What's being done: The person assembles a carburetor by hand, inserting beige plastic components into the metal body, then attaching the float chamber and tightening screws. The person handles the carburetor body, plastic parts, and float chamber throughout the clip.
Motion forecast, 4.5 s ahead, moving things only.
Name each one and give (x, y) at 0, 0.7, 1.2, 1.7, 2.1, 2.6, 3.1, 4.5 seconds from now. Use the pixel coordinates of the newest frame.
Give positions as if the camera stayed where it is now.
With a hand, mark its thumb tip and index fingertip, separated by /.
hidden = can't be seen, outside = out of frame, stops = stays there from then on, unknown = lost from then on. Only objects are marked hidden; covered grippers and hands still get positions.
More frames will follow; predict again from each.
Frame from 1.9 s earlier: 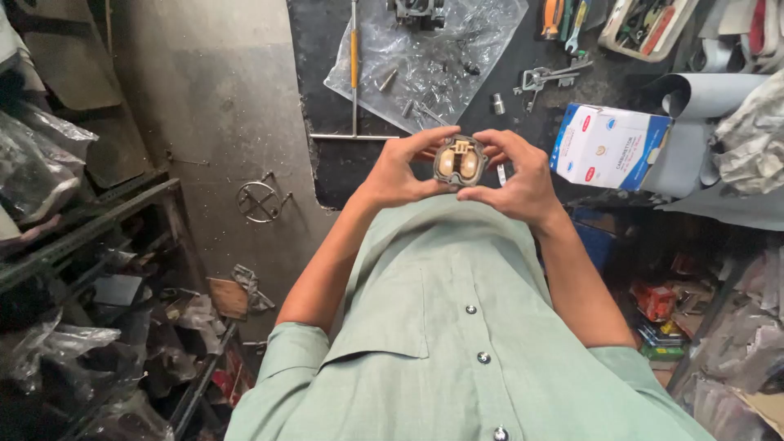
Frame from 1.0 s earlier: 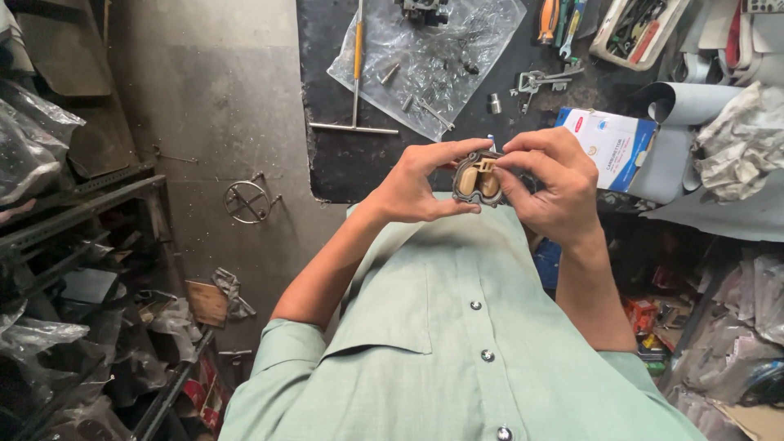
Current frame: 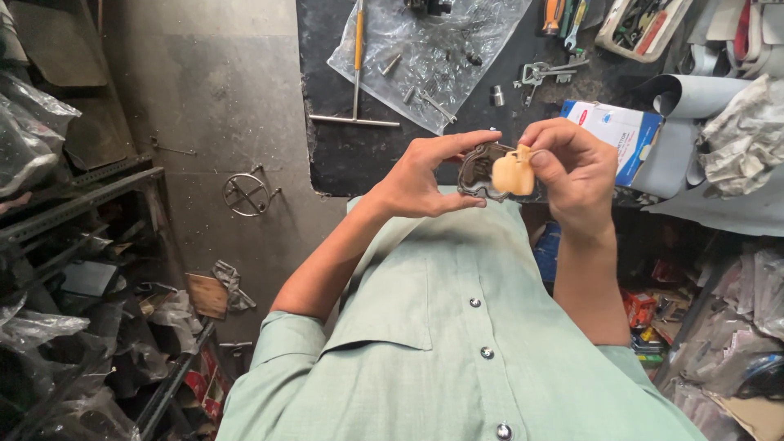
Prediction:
beige plastic twin float: (513, 173) (522, 165) (592, 154) (562, 157) (509, 151) hidden hidden (478, 77)
metal float chamber bowl: (484, 172) (488, 174) (496, 173) (492, 161) (479, 143) (466, 112) (458, 87) (455, 69)
left hand: (481, 204)/(496, 131) (485, 205)/(503, 132) (487, 210)/(503, 130) (487, 198)/(496, 124) (482, 171)/(483, 114) (450, 139)/(438, 87) (415, 133)/(412, 107) (404, 138)/(402, 109)
right hand: (533, 154)/(534, 151) (550, 155)/(555, 144) (612, 151)/(592, 120) (585, 149)/(571, 150) (520, 134)/(475, 128) (483, 109)/(459, 101) (473, 93)/(466, 79) (447, 73)/(471, 70)

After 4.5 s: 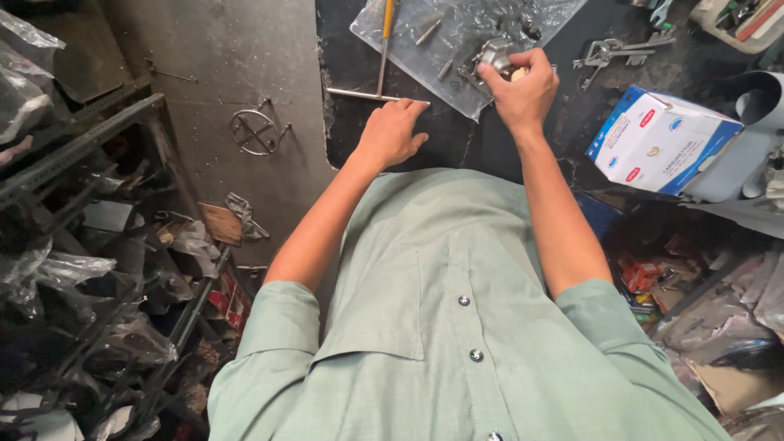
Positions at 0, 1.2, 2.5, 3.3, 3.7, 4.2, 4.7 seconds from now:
beige plastic twin float: (519, 75) hidden (565, 183) (569, 169) (542, 136) (503, 100) hidden
metal float chamber bowl: (494, 60) (505, 103) (497, 176) (502, 166) (456, 52) (452, 35) (453, 34)
left hand: (424, 138)/(425, 103) (484, 130)/(493, 84) (482, 211)/(509, 129) (493, 198)/(512, 128) (453, 73)/(444, 22) (451, 65)/(433, 14) (424, 96)/(413, 68)
right hand: (483, 66)/(513, 62) (530, 112)/(490, 89) (518, 198)/(535, 151) (523, 184)/(535, 148) (514, 127)/(521, 117) (486, 89)/(489, 85) (484, 77)/(485, 73)

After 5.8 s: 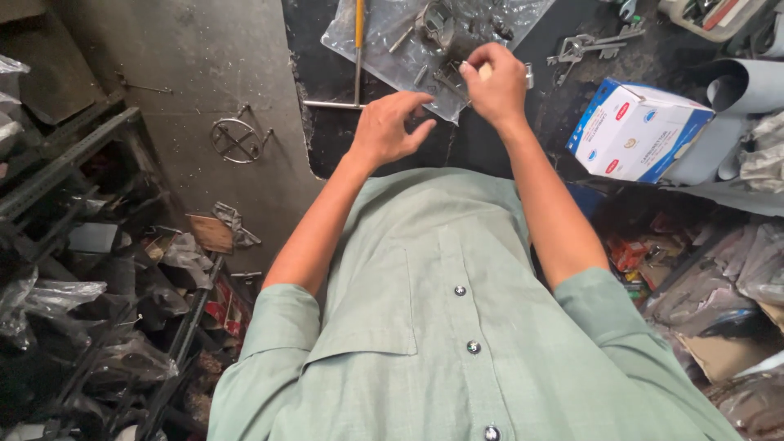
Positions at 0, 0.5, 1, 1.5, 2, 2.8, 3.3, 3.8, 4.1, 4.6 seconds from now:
beige plastic twin float: (485, 71) (502, 126) (511, 198) (539, 264) (591, 313) (594, 279) (570, 289) (587, 321) (592, 327) (592, 320)
small metal float needle valve: hidden (525, 102) (547, 184) (603, 272) (635, 311) (620, 254) (592, 298) (589, 315) hidden hidden
left hand: (430, 123)/(431, 99) (491, 149)/(493, 108) (501, 211)/(503, 184) (515, 281)/(546, 227) (575, 330)/(596, 281) (569, 301)/(576, 277) (573, 307)/(558, 287) (593, 353)/(572, 318) (598, 362)/(573, 325) (600, 367)/(575, 329)
right hand: (465, 67)/(474, 62) (542, 100)/(525, 105) (564, 184)/(544, 192) (610, 280)/(616, 272) (638, 318)/(650, 310) (633, 259)/(628, 249) (586, 296)/(605, 307) (585, 317)/(612, 321) (585, 319)/(613, 317) (582, 301)/(608, 298)

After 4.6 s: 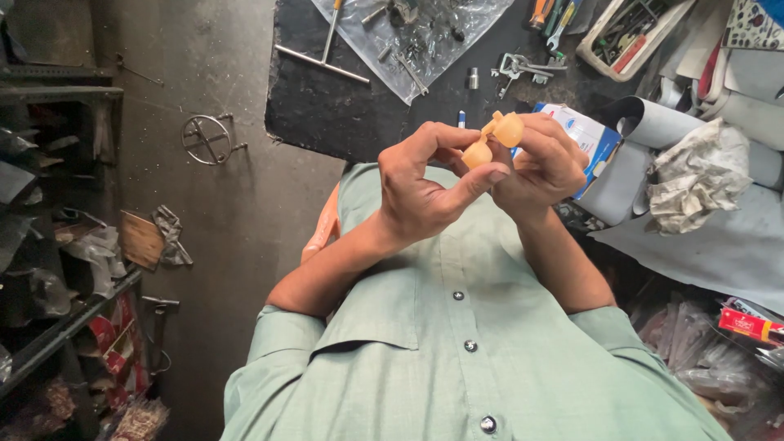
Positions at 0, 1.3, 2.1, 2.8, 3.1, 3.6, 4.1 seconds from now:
beige plastic twin float: (494, 138) (538, 206) (516, 175) (505, 151) (503, 133) (503, 115) (482, 78)
left hand: (499, 172)/(477, 138) (537, 222)/(521, 194) (509, 193)/(503, 159) (491, 159)/(512, 120) (489, 134)/(511, 61) (482, 138)/(518, 64) (465, 101)/(487, 38)
right hand: (487, 138)/(509, 127) (535, 222)/(544, 165) (560, 184)/(556, 132) (510, 182)/(516, 128) (501, 166)/(519, 124) (487, 143)/(523, 112) (512, 88)/(528, 68)

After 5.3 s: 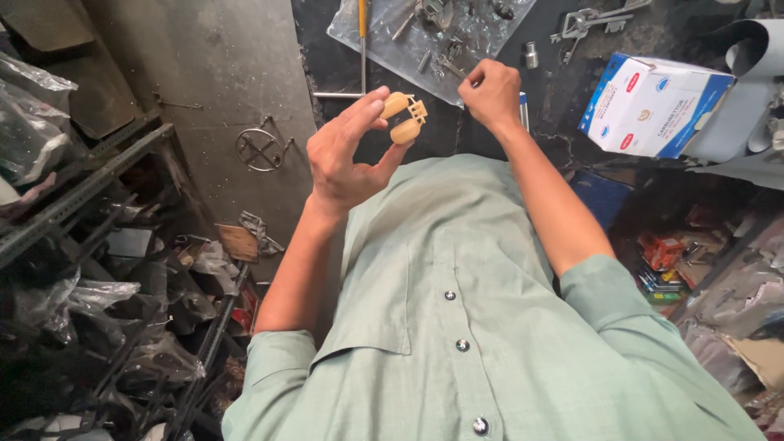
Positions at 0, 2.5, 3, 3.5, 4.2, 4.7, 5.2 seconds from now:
beige plastic twin float: (403, 116) (375, 67) (393, 23) outside outside outside outside
left hand: (409, 132)/(382, 96) (389, 88)/(344, 45) (408, 48)/(358, 2) outside outside outside (415, 14)/outside

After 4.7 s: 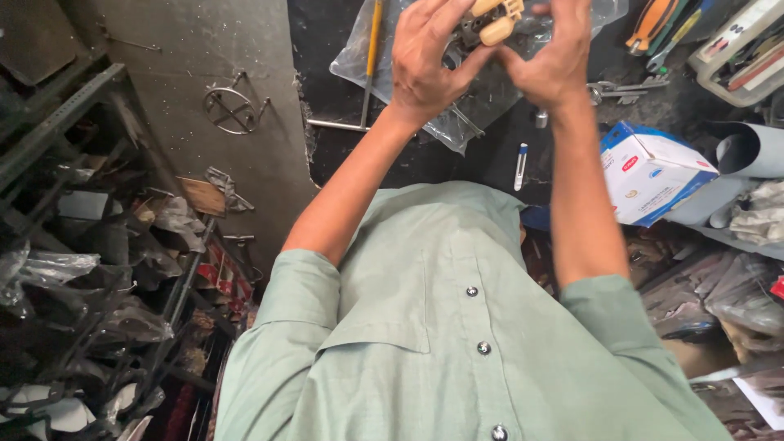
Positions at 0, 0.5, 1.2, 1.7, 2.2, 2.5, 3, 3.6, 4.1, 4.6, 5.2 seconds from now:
beige plastic twin float: (495, 17) (490, 48) (652, 236) outside outside outside outside outside outside outside outside
metal carburetor body: (488, 25) (507, 27) (633, 281) outside outside outside outside outside outside outside outside
left hand: (491, 42)/outside (487, 74)/(464, 27) (600, 244)/(673, 204) outside unknown
right hand: (497, 50)/outside (521, 29)/outside (566, 175)/(637, 105) outside outside outside outside outside outside outside outside

